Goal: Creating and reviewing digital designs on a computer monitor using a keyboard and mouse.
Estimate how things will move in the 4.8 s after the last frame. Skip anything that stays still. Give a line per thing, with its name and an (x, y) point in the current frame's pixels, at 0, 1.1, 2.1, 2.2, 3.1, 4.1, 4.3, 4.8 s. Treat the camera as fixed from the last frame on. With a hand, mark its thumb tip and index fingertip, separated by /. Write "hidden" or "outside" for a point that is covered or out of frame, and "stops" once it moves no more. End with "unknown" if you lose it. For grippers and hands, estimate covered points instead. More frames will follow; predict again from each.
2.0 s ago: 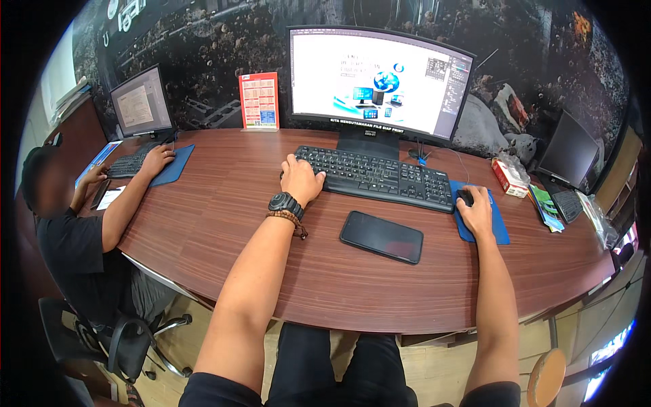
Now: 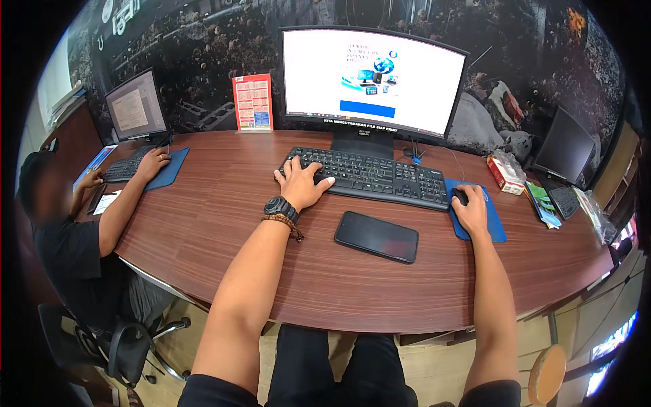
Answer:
left hand: (332, 182)/(319, 167) (331, 181)/(318, 167) (326, 167)/(305, 160) (325, 165)/(304, 160) (327, 176)/(302, 159) (325, 182)/(307, 166) (326, 180)/(308, 164) (332, 179)/(319, 167)

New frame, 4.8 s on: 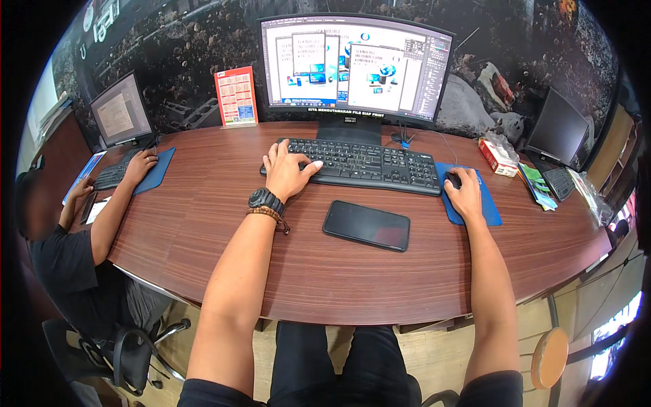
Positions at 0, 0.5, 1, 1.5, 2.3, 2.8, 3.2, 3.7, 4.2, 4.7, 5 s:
left hand: (320, 169)/(306, 157) (314, 168)/(293, 152) (314, 167)/(291, 151) (316, 171)/(301, 154) unknown

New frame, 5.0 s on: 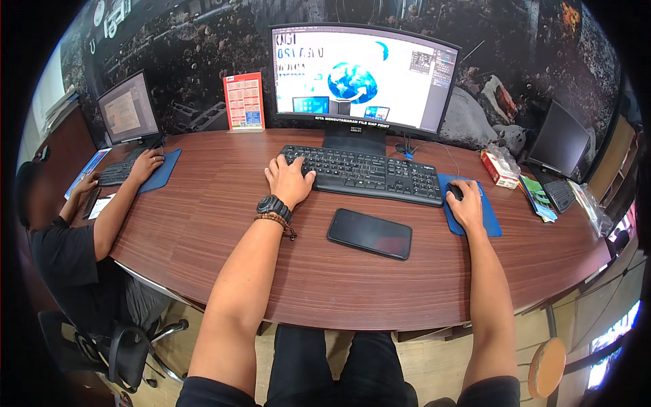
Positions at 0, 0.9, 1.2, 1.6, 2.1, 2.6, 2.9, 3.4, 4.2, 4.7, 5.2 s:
left hand: (312, 175)/(301, 158) (316, 172)/(299, 158) (317, 172)/(300, 159) (319, 172)/(301, 160) (337, 171)/(314, 160) (314, 167)/(283, 170) (314, 167)/(284, 170) (315, 167)/(285, 171) (314, 168)/(285, 171) (314, 168)/(285, 170) (314, 167)/(283, 165)

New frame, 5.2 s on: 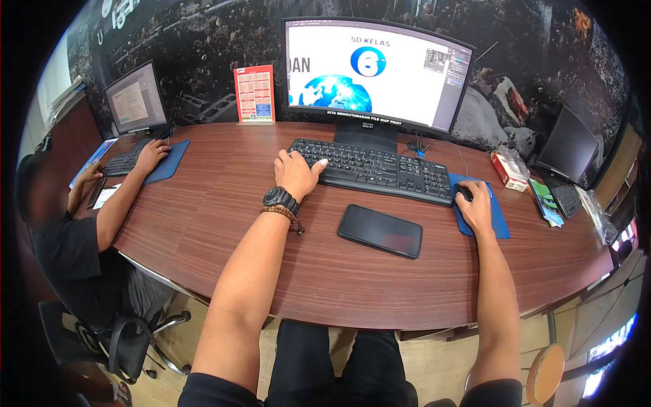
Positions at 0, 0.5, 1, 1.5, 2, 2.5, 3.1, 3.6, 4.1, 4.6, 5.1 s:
left hand: (324, 162)/(293, 159) (325, 162)/(293, 159) (326, 164)/(294, 160) (325, 165)/(293, 159) (325, 166)/(295, 157) (344, 167)/(321, 154) (325, 161)/(293, 163) (326, 162)/(294, 163) (325, 163)/(294, 164) (334, 174)/(297, 153) (336, 174)/(300, 153)

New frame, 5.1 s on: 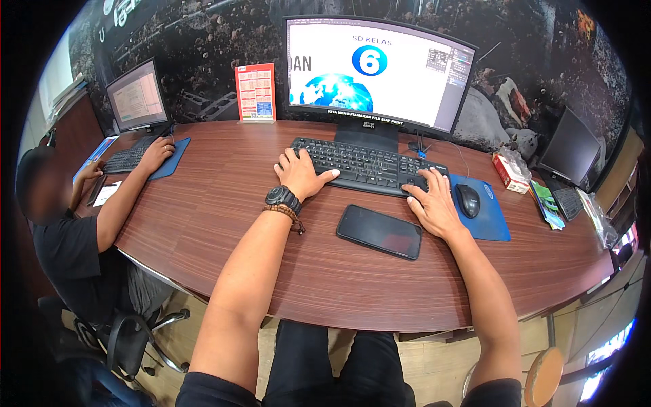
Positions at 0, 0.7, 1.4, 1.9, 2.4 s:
left hand: (336, 174)/(301, 152) (335, 174)/(301, 153) (349, 172)/(326, 155) (328, 162)/(293, 160) (329, 163)/(293, 161)

